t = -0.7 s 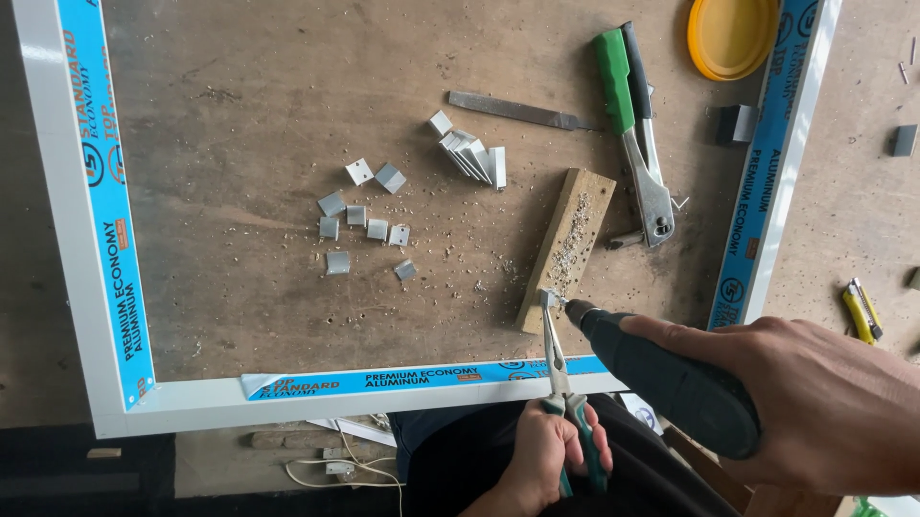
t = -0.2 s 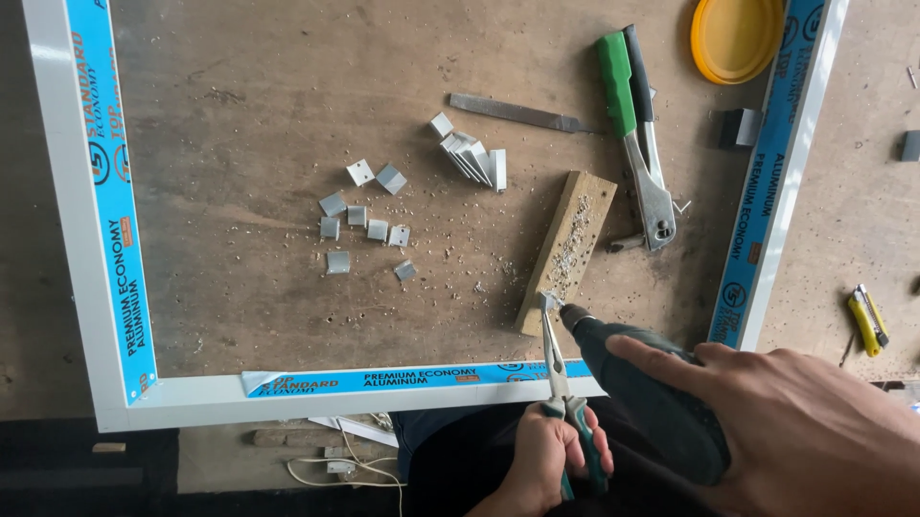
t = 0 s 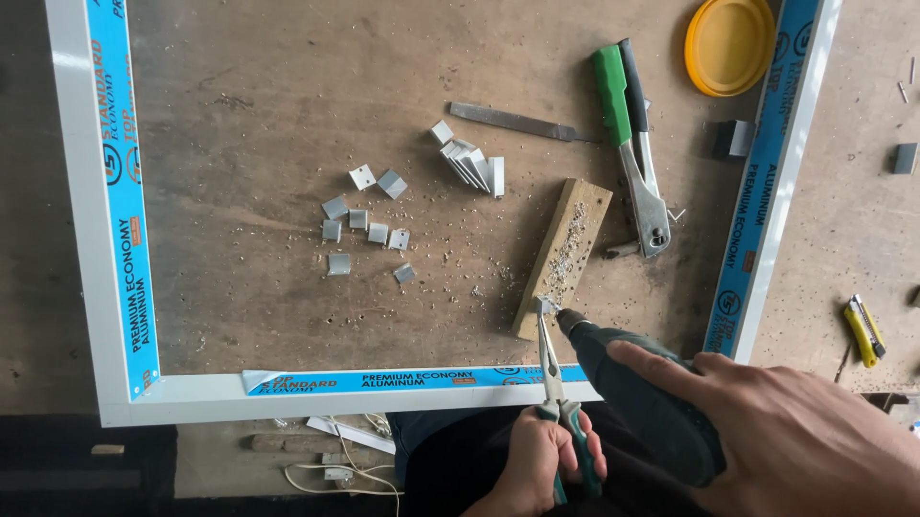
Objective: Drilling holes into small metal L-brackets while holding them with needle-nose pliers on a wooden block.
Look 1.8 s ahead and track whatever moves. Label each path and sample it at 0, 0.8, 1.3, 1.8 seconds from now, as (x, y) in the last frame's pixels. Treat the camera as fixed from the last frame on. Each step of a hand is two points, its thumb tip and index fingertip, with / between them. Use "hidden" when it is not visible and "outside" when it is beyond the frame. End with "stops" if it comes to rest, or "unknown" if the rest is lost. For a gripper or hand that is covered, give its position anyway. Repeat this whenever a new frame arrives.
dark green electric drill: (644, 395) (717, 413) (680, 414) (671, 415)
right hand: (661, 482)/(613, 338) (759, 497)/(706, 370) (721, 500)/(665, 377) (706, 498)/(654, 371)

